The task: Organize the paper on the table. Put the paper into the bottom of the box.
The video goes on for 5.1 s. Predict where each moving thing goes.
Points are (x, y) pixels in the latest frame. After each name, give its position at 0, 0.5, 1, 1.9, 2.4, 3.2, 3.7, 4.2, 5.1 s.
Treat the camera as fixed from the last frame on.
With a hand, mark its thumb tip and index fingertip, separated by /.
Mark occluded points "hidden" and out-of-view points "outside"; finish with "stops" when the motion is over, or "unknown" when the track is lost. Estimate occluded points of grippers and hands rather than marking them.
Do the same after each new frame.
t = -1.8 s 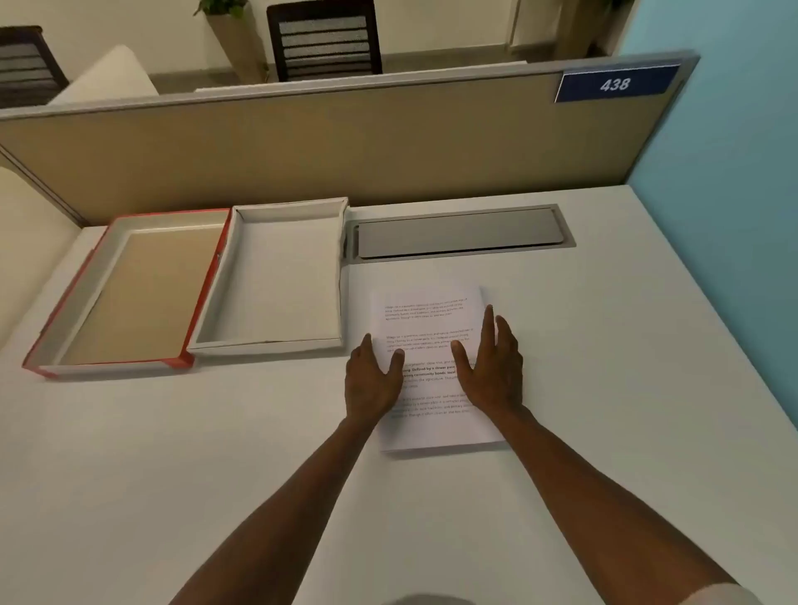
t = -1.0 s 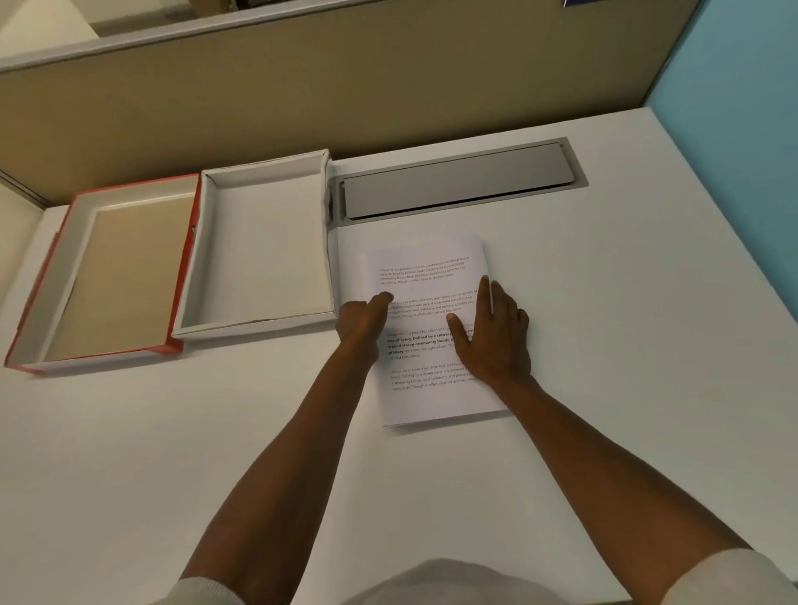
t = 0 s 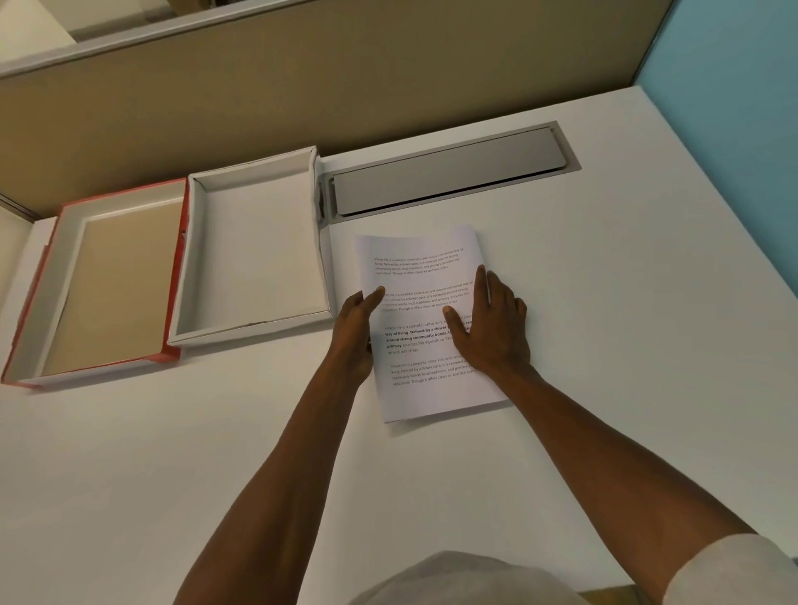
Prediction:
stack of printed paper: (426, 322) (430, 319) (438, 321) (430, 302) (433, 320) (405, 347) (229, 378) (163, 262) (201, 237)
left hand: (385, 294)/(382, 295) (372, 250)/(388, 272) (396, 281)/(396, 273) (382, 296)/(361, 270) (382, 313)/(366, 291) (361, 350)/(353, 322) (217, 348)/(208, 333) (164, 264)/(165, 254) (217, 254)/(195, 229)
right hand: (447, 309)/(481, 272) (448, 309)/(482, 271) (464, 278)/(503, 260) (488, 276)/(503, 248) (493, 293)/(505, 275) (474, 336)/(485, 317) (327, 321)/(333, 313) (261, 232)/(277, 233) (274, 227)/(295, 225)

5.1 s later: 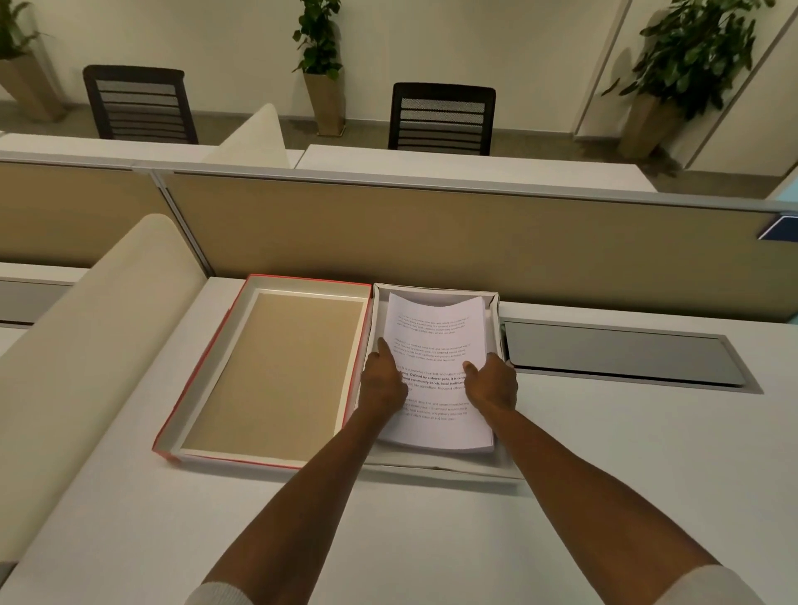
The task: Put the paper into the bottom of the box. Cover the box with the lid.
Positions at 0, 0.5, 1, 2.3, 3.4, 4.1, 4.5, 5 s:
stack of printed paper: (434, 372) (434, 373) (431, 373) (426, 398) (426, 398) hidden hidden hidden
orange-edged box lid: (277, 372) (277, 372) (277, 372) (284, 371) (348, 303) (419, 356) (438, 362) (436, 367)
left hand: (404, 374)/(387, 342) (413, 382)/(405, 368) (418, 385)/(400, 361) (211, 440)/(158, 454) (337, 438)/(296, 390) (356, 431)/(341, 432) (383, 422)/(358, 399) (382, 430)/(359, 400)
right hand: (466, 365)/(481, 366) (464, 377)/(483, 365) (448, 397)/(463, 373) (327, 512)/(318, 460) (316, 349)/(326, 344) (499, 386)/(499, 374) (518, 409)/(524, 392) (520, 431)/(527, 407)

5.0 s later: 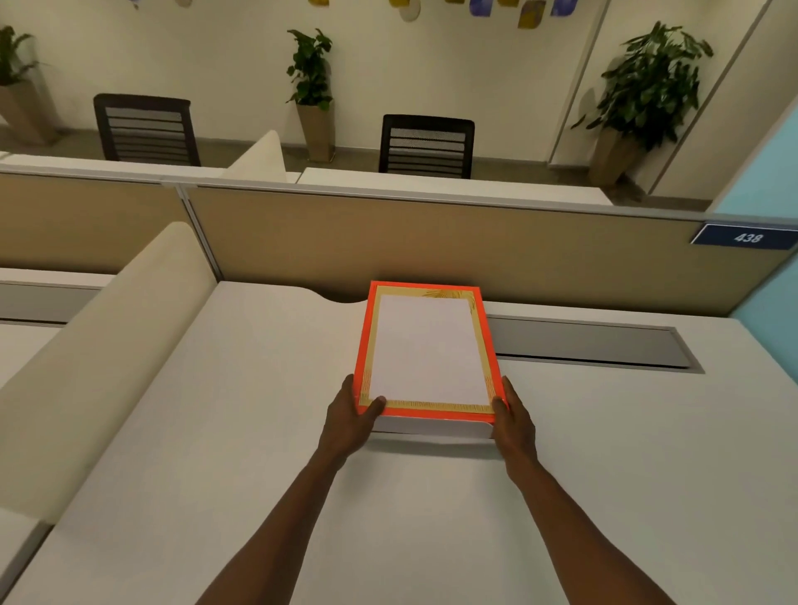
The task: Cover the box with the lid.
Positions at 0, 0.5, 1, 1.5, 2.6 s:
left hand: (384, 397)/(362, 376) (383, 404)/(360, 385) (389, 359)/(362, 340) (398, 342)/(373, 318) (386, 386)/(353, 362)
right hand: (499, 397)/(505, 380) (495, 402)/(501, 386) (471, 368)/(489, 349) (457, 346)/(476, 325) (461, 404)/(487, 378)

